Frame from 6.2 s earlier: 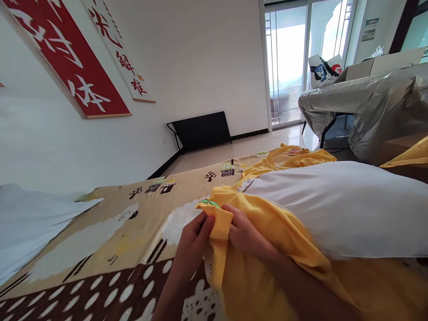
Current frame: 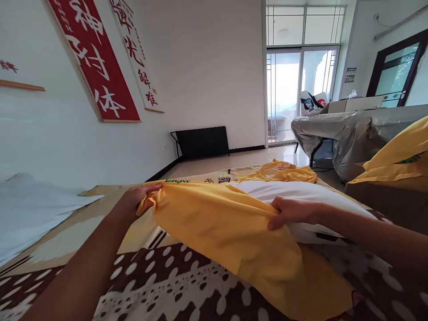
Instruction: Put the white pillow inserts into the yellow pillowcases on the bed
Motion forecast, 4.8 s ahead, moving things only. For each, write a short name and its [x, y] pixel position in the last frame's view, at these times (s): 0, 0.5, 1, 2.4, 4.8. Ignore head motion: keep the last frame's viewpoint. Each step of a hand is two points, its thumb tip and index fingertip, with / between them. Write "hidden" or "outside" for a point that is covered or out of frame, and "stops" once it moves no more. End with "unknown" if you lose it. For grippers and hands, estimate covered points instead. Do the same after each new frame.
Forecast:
yellow pillowcase with fruit print: [231, 232] [212, 232] [200, 244] [212, 241] [227, 197]
white pillow insert: [308, 198] [308, 198] [308, 198] [308, 198] [282, 189]
right hand: [271, 233]/[271, 228] [247, 236]/[253, 233] [232, 239]/[233, 232] [242, 207]/[250, 210] unknown

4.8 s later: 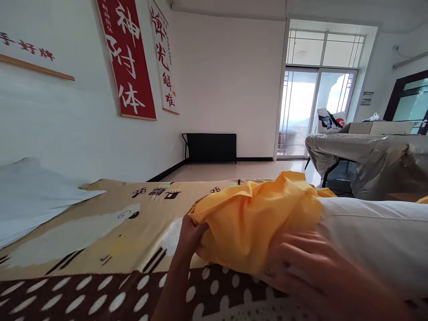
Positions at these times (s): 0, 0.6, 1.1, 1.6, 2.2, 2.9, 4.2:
yellow pillowcase with fruit print: [254, 221] [260, 229] [274, 237] [264, 236] [261, 211] [257, 215] [243, 235]
white pillow insert: [368, 236] [365, 240] [379, 245] [361, 245] [361, 240] stops
left hand: [212, 220]/[210, 202] [210, 235]/[218, 216] [205, 230]/[214, 227] [234, 257]/[227, 238] [221, 213]/[218, 222] unknown

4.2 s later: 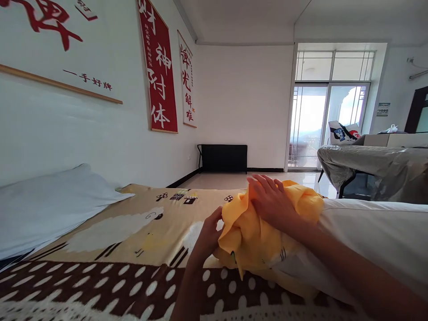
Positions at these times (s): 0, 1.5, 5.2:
right hand: [257, 195]/[249, 184] [233, 224]/[237, 214] [231, 210]/[239, 214]

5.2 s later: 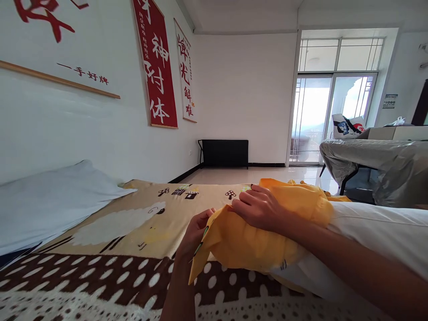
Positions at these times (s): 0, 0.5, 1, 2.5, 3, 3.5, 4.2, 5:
yellow pillowcase with fruit print: [261, 234] [256, 229] [260, 240] [263, 239] [262, 236] [279, 212] [276, 221] [273, 223]
right hand: [232, 206]/[240, 210] [243, 192]/[253, 198] [243, 211]/[244, 214] [232, 215]/[243, 218] [239, 222]/[257, 217] [219, 218]/[215, 205] [227, 203]/[227, 200] [219, 210]/[227, 212]

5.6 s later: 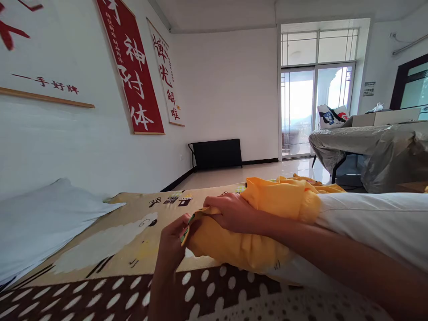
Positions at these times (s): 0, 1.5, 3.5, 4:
yellow pillowcase with fruit print: [257, 234] [252, 220] [218, 233] [223, 225]
white pillow insert: [364, 230] [354, 234] [345, 218] [328, 221]
left hand: [201, 224]/[195, 229] [194, 207]/[191, 214] unknown
right hand: [212, 212]/[206, 213] [281, 170]/[272, 167] [269, 216]/[258, 213] [309, 174]/[305, 171]

